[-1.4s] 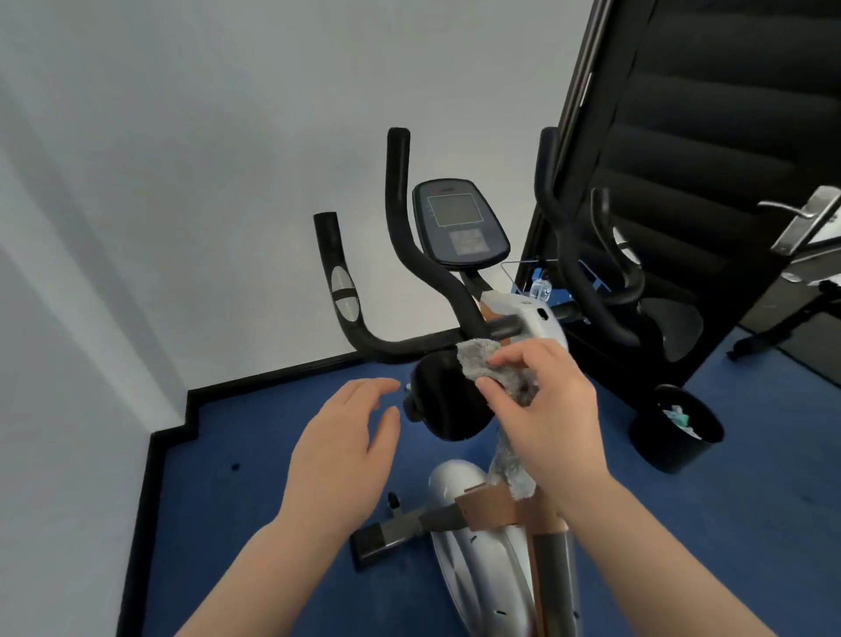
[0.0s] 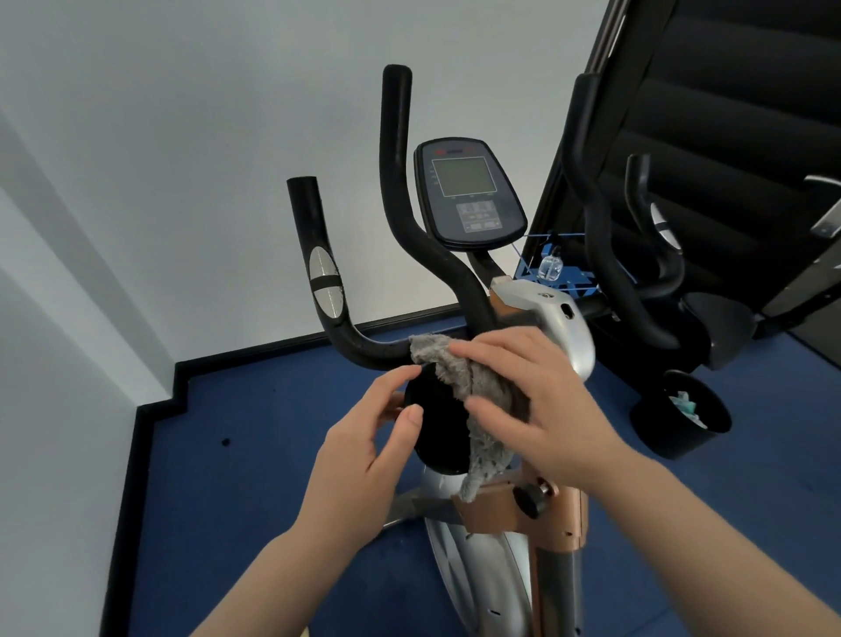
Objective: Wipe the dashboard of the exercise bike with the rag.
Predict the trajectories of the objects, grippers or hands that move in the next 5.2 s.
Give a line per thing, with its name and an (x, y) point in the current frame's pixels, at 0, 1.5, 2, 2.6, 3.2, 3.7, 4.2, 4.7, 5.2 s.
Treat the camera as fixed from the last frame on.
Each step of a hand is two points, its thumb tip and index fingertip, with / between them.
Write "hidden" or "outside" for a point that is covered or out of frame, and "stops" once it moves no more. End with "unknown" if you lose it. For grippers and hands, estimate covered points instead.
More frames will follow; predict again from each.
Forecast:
gray rag: (470, 397) (448, 430) (452, 431) (493, 388) (498, 467) (512, 404) (446, 383) (523, 326) (494, 333)
left hand: (419, 406)/(430, 371) (403, 414)/(420, 372) (399, 409)/(419, 372) (423, 419)/(422, 370) (419, 419)/(427, 374) (423, 418)/(421, 385) (408, 419)/(421, 392) (434, 347)/(436, 332) (459, 339)/(460, 316)
right hand: (467, 393)/(452, 347) (429, 462)/(428, 433) (474, 478)/(454, 447) (494, 401)/(485, 370) (488, 470)/(511, 439) (493, 386)/(492, 372) (430, 401)/(432, 394) (510, 337)/(515, 311) (493, 355)/(490, 331)

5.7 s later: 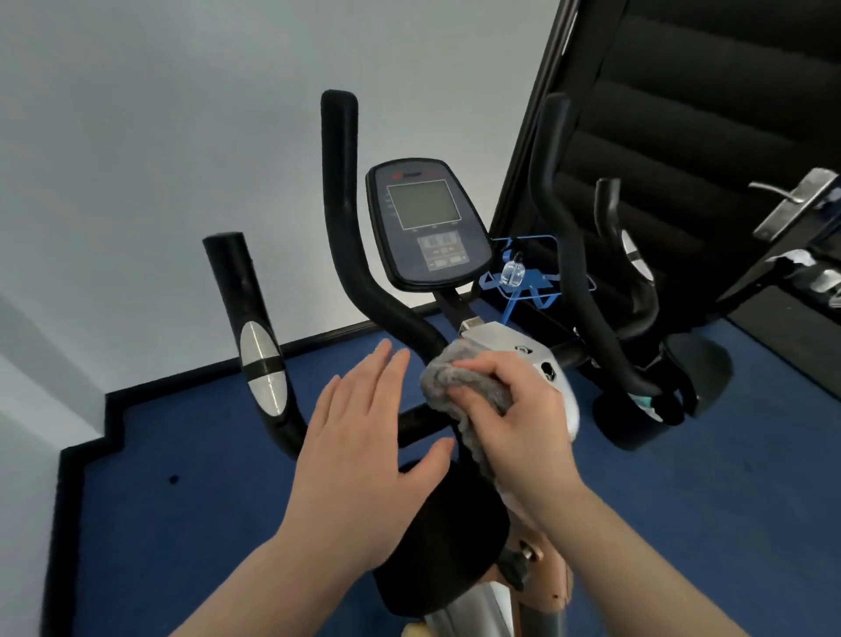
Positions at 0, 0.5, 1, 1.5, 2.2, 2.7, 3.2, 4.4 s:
gray rag: (460, 384) (426, 336) (372, 290) (355, 250) (394, 209) (386, 253) (428, 223) (362, 209)
left hand: (451, 436)/(406, 336) (433, 427)/(394, 345) (290, 283)/(249, 222) (278, 270)/(244, 217) (275, 273)/(240, 218) (278, 277)/(245, 225) stops
right hand: (451, 382)/(450, 368) (421, 326)/(422, 322) (364, 274)/(368, 272) (348, 215)/(353, 220) (382, 150)/(379, 138) (367, 215)/(364, 210) (394, 177)/(405, 173) (356, 194)/(381, 234)

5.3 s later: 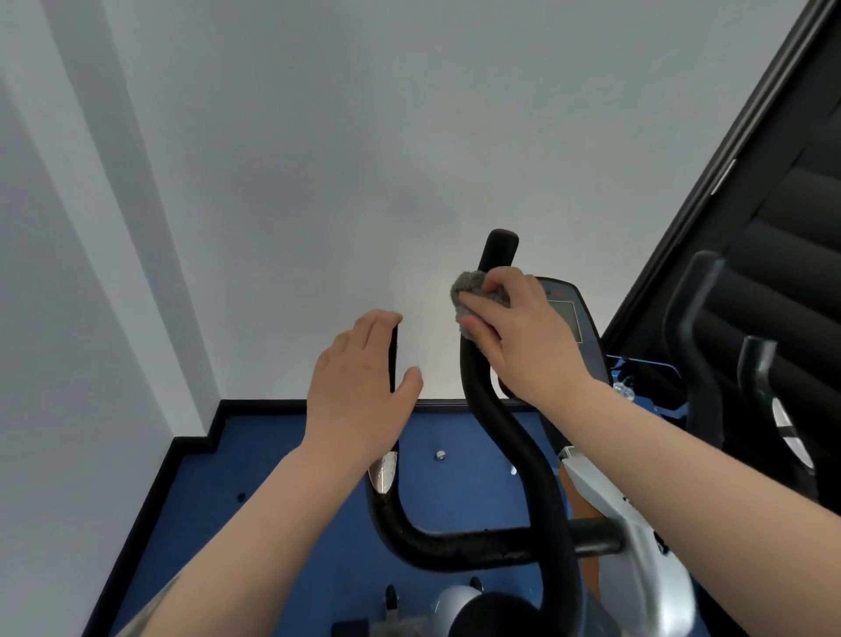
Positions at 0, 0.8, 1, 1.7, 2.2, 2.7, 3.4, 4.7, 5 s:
gray rag: (473, 296) (471, 344) (479, 384) (583, 629) (592, 544) (535, 488) (512, 524) (432, 526) (413, 515)
left hand: (411, 366)/(398, 315) (412, 368)/(400, 318) (417, 367)/(399, 310) (524, 567)/(521, 489) (526, 568)/(529, 496) outside/(457, 501) (477, 634)/(400, 504) outside/(386, 535) (461, 630)/(394, 530)
right hand: (464, 317)/(465, 299) (467, 339)/(467, 314) (479, 382)/(470, 365) (580, 635)/(565, 615) (607, 529)/(598, 520) (543, 517)/(523, 490) (523, 604)/(493, 571) (422, 535)/(421, 516) (395, 484)/(407, 472)

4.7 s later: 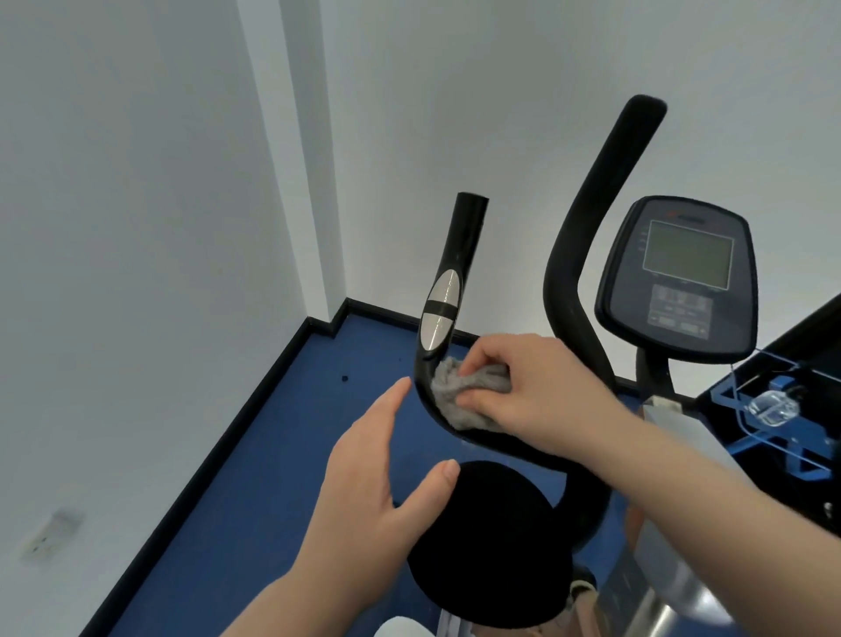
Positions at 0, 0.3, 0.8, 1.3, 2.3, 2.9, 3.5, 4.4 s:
gray rag: (464, 390) (452, 381) (429, 384) (425, 342) (446, 267) (462, 198) (453, 282) (436, 326)
left hand: (455, 478)/(416, 373) (455, 468)/(424, 374) (408, 390)/(400, 320) (396, 323)/(423, 264) (411, 240)/(436, 194) (416, 213)/(451, 198) (446, 201)/(478, 187) (447, 236)/(484, 215)
right hand: (452, 394)/(456, 378) (443, 348)/(458, 342) (407, 408)/(420, 386) (404, 340)/(427, 342) (428, 273)/(439, 265) (465, 194)/(463, 174) (452, 275)/(458, 255) (419, 317)/(452, 303)

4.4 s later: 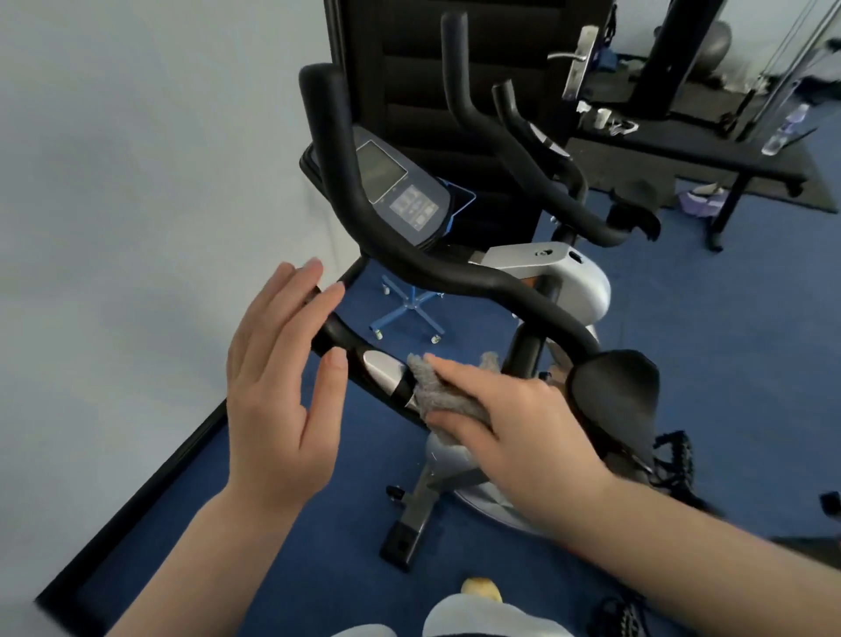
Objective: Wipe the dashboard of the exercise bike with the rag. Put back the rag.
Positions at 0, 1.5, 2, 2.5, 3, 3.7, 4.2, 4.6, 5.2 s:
gray rag: (444, 394) (313, 321) (448, 416) (518, 363) (635, 488) outside hidden outside outside
left hand: (328, 340)/(329, 285) (284, 339)/(274, 276) (393, 360)/(386, 300) (424, 385)/(394, 329) (498, 568)/(466, 465) outside outside outside outside
right hand: (426, 411)/(413, 368) (289, 329)/(295, 316) (418, 448)/(434, 423) (522, 359)/(481, 354) (648, 448)/(643, 417) outside unknown

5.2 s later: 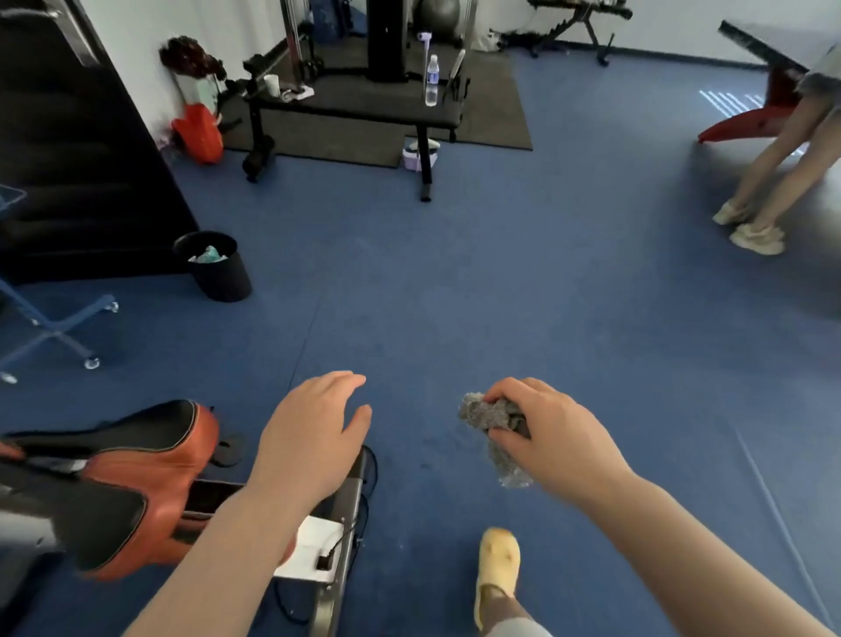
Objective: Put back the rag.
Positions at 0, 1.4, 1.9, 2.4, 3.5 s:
gray rag: (495, 424) (218, 130) (97, 91) outside outside
left hand: (365, 400)/(363, 368) (162, 169)/(143, 168) (51, 125)/(32, 128) outside outside
right hand: (492, 421)/(486, 401) (218, 134)/(207, 126) (98, 92)/(86, 89) outside outside

